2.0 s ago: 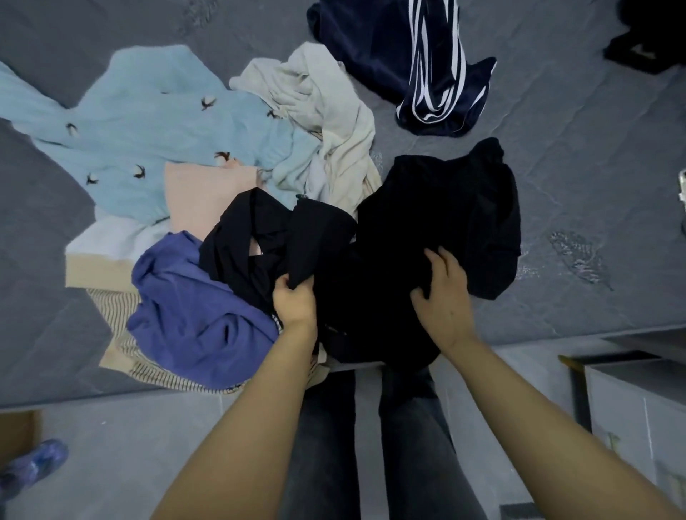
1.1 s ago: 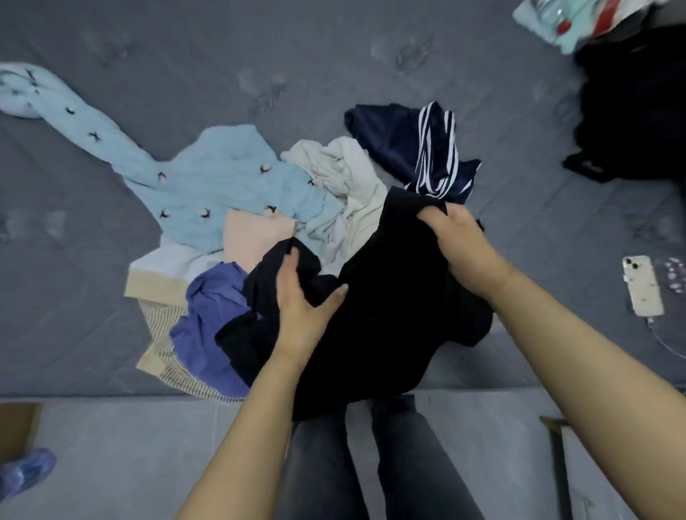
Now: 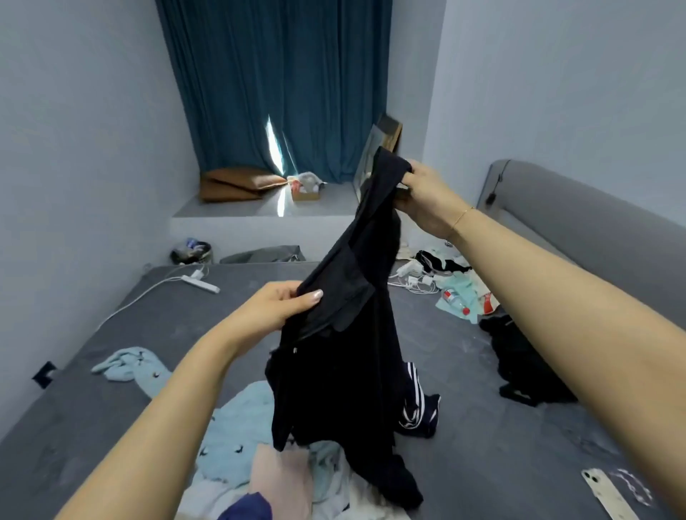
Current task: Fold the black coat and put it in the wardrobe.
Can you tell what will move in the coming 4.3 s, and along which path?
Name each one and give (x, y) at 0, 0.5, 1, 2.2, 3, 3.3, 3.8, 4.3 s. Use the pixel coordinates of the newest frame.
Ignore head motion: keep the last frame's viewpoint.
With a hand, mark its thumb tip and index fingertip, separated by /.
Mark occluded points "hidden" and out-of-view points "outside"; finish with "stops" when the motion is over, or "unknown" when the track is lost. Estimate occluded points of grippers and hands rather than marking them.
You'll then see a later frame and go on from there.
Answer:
black coat: (348, 348) (409, 337) (481, 393) (459, 427) (466, 445) (471, 444) (462, 448) (474, 445)
left hand: (324, 291)/(333, 296) (414, 340)/(393, 355) (515, 411)/(514, 410) (427, 488)/(440, 473) (430, 459)/(414, 441) (436, 481)/(438, 475) outside outside
right hand: (387, 180)/(376, 172) (497, 185)/(487, 171) (538, 315)/(527, 309) (529, 508)/(529, 518) outside outside outside outside

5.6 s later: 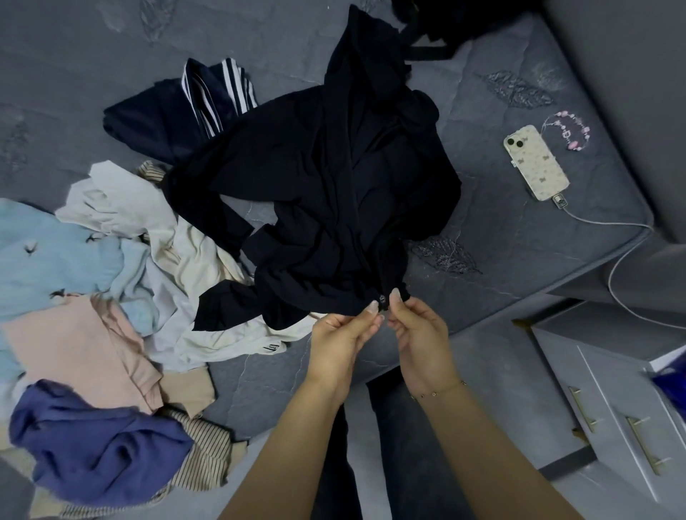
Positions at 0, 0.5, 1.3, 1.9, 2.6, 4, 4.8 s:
black coat: (338, 182) (334, 182) (334, 179) (337, 177) (340, 179) (319, 183) (313, 196)
left hand: (376, 307)/(378, 319) (372, 317)/(367, 297) (363, 291)/(364, 294) (378, 289)/(378, 293) (367, 309)/(374, 326) (345, 295)/(341, 328) (317, 361)/(315, 381)
right hand: (391, 292)/(396, 310) (379, 296)/(385, 312) (380, 294)/(375, 300) (388, 300)/(382, 305) (388, 293)/(390, 302) (359, 302)/(362, 306) (356, 241)/(365, 247)

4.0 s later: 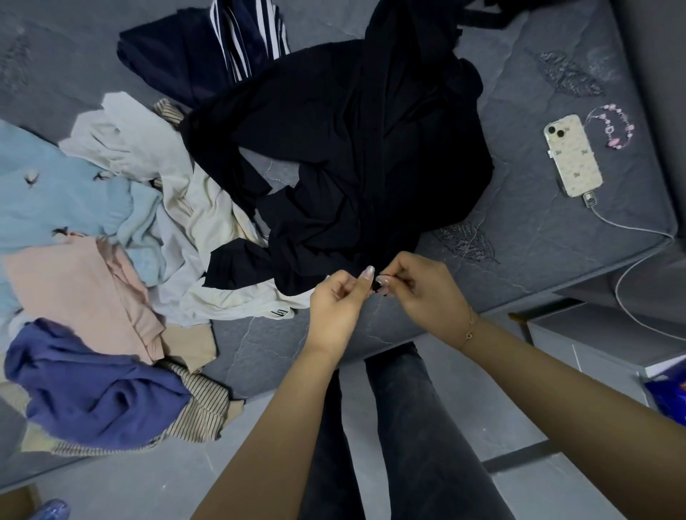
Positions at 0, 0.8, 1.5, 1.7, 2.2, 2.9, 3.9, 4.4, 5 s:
black coat: (359, 145) (349, 159) (346, 145) (340, 143) (331, 172) (318, 172) (353, 195) (338, 185) (304, 224)
left hand: (370, 267)/(362, 300) (335, 331)/(330, 350) (322, 282)/(311, 307) (364, 234)/(341, 211) (332, 258)/(311, 285) (393, 151)/(358, 144) (366, 119)/(354, 101) (261, 67)/(263, 87) (241, 174)/(241, 190)
right hand: (383, 276)/(385, 281) (385, 214)/(395, 220) (402, 130)/(412, 138) (386, 134)/(400, 141) (409, 93)/(420, 101) (399, 112)/(409, 118) (430, 129)/(440, 118) (438, 88)/(427, 105) (341, 152)/(362, 157)

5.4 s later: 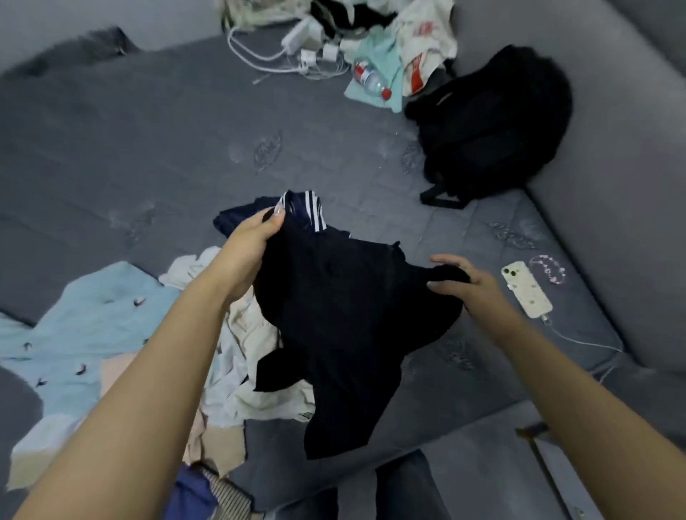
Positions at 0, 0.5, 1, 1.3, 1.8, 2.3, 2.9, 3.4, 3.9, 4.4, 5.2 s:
black coat: (348, 316) (393, 265) (416, 203) (492, 256) (650, 211) (599, 347) (599, 229) outside (615, 196) outside (619, 288)
left hand: (285, 209)/(302, 218) outside outside outside outside outside outside outside outside unknown
right hand: (429, 284)/(426, 267) (514, 276)/(443, 289) (646, 281)/(563, 272) outside outside (671, 222)/(666, 134) outside unknown

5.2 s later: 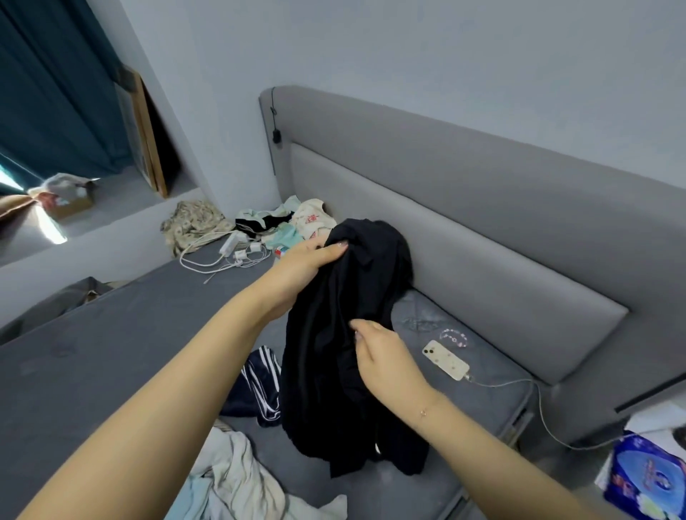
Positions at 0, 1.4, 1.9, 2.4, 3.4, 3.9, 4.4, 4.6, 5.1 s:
black coat: (332, 354) (336, 347) (342, 397) (313, 380) (306, 365) (338, 380) (299, 357) (294, 365) (308, 374)
left hand: (348, 244)/(363, 246) (319, 279)/(338, 272) (269, 290)/(289, 288) (212, 393)/(233, 391) (291, 301)/(316, 304) (310, 290)/(328, 289) (267, 284)/(302, 288) (263, 286)/(298, 293) (271, 289)/(298, 309)

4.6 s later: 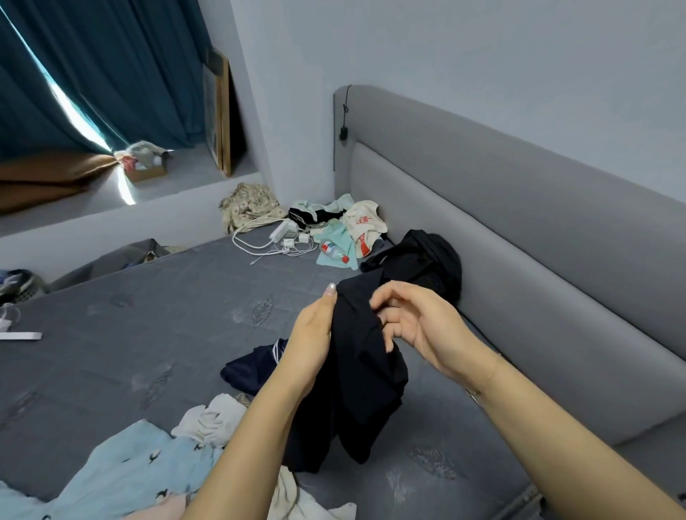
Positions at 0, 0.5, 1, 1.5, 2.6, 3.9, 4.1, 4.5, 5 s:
black coat: (354, 370) (363, 382) (365, 348) (368, 373) (354, 368) (372, 412) (376, 413) (377, 421) (367, 454)
left hand: (334, 284)/(365, 298) (338, 288)/(360, 313) (362, 276)/(360, 313) (365, 316)/(364, 311) (349, 324)/(359, 311) (374, 288)/(374, 328) (374, 298)/(387, 327) (362, 315)/(377, 338) (340, 353)/(356, 358)
right hand: (381, 290)/(371, 308) (409, 266)/(400, 273) (400, 279)/(412, 303) (432, 256)/(444, 266) (424, 263)/(408, 264) (379, 351)/(379, 331) (385, 357)/(379, 350) (403, 330)/(397, 346) (389, 363)/(386, 363)

